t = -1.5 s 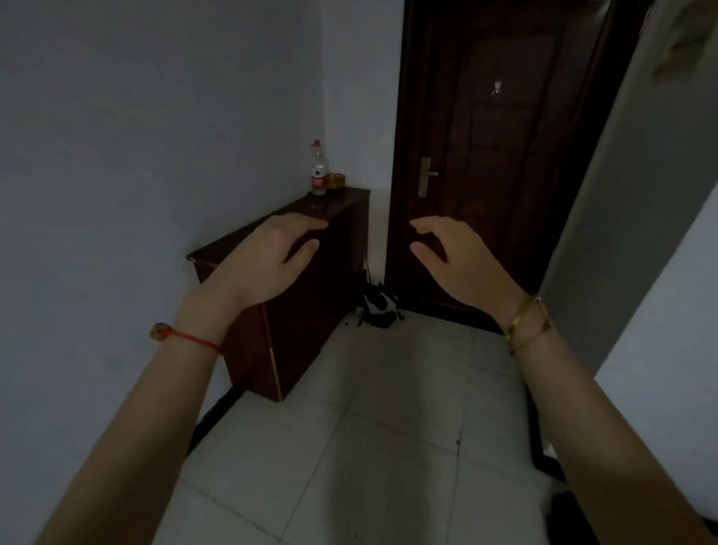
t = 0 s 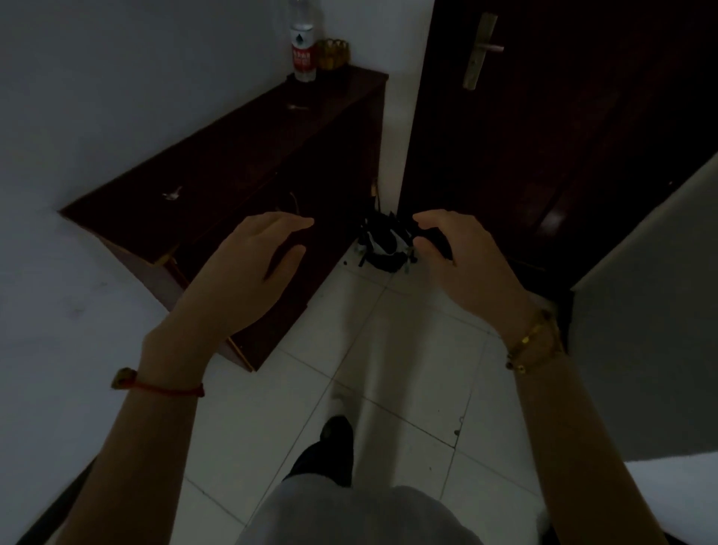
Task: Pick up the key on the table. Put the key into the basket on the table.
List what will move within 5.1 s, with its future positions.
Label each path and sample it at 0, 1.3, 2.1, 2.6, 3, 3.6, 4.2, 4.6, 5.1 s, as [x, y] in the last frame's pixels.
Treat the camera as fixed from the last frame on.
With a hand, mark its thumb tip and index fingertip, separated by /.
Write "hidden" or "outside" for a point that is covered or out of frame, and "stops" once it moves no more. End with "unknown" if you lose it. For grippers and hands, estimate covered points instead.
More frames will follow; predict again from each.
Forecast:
silver key: [173, 194] [173, 194] [173, 194] [173, 194] [164, 195] [163, 156] [194, 130] [236, 113] [303, 92]
left hand: [300, 249]/[309, 220] [169, 154]/[165, 142] [150, 164]/[139, 159] [156, 180]/[146, 177] [159, 188]/[152, 185] [171, 161]/[164, 160] [198, 137]/[197, 135] [238, 119]/[238, 116] [304, 97]/[304, 97]
right hand: [418, 240]/[419, 218] [221, 115]/[214, 112] [177, 130]/[166, 130] [167, 177]/[159, 177] [166, 193]/[162, 190] [154, 143]/[154, 143] [193, 111]/[191, 115] [238, 97]/[237, 100] [305, 79]/[306, 82]

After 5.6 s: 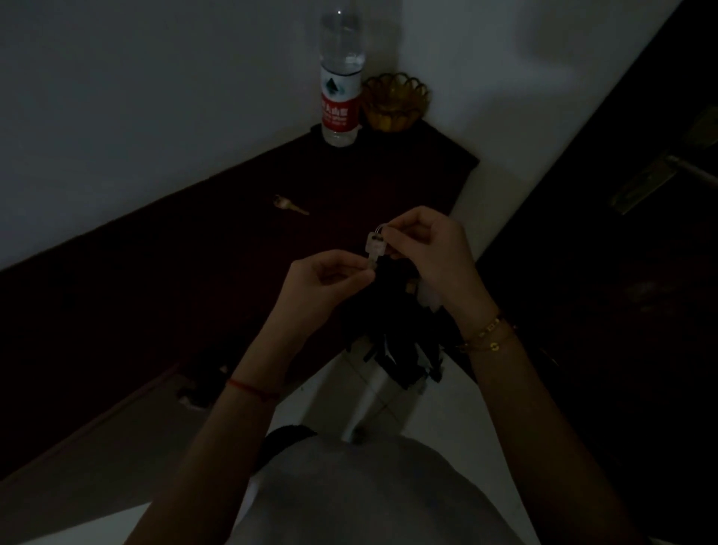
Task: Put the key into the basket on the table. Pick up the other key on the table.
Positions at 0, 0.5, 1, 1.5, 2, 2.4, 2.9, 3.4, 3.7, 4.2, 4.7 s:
silver key: [375, 248] [412, 197] [413, 120] [402, 86] [388, 88] [384, 109] stops
left hand: [369, 275]/[370, 266] [406, 216]/[407, 212] [412, 134]/[412, 131] [402, 91]/[403, 91] [392, 88]/[389, 83] [385, 93]/[385, 89] [380, 94]/[381, 90] [348, 108]/[348, 99] [314, 134]/[312, 121] [233, 184]/[235, 168] [210, 211]/[213, 197]
right hand: [384, 230]/[387, 231] [419, 183]/[421, 184] [422, 111]/[421, 112] [408, 77]/[406, 84] [388, 83]/[388, 89] [386, 97]/[386, 103] [399, 81]/[397, 82] [386, 90]/[381, 90] [355, 111]/[349, 111] [293, 170]/[288, 168] [272, 194]/[279, 190]

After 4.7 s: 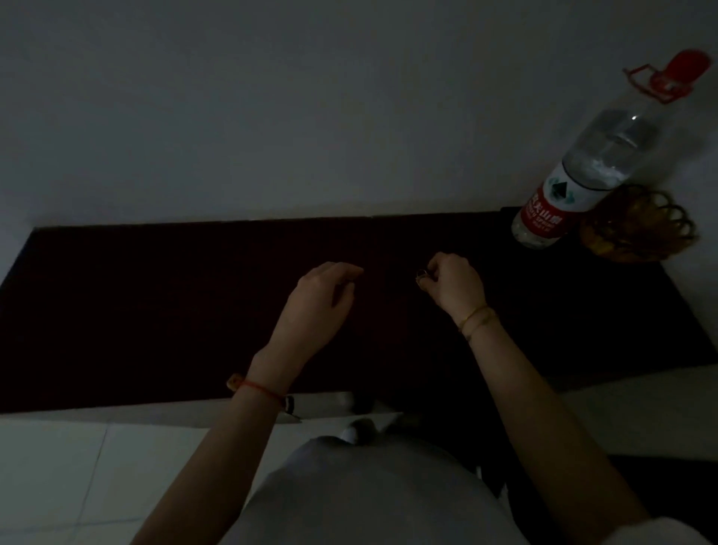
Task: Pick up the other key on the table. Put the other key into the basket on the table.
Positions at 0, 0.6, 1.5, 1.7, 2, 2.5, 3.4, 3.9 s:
brass key: [424, 279] [426, 289] [444, 276] [468, 284] [516, 296] [634, 297] [676, 210] [639, 217]
left hand: [350, 285]/[361, 268] [362, 292]/[374, 276] [435, 304]/[434, 309] [458, 311]/[456, 316] [505, 322]/[500, 328] [641, 326]/[635, 330] [688, 225]/[672, 230] [649, 223]/[633, 222]
right hand: [422, 275]/[431, 272] [419, 276]/[429, 273] [463, 268]/[463, 268] [490, 276]/[488, 275] [540, 288]/[541, 290] [666, 289]/[664, 290] [692, 199]/[693, 202] [656, 210]/[653, 216]

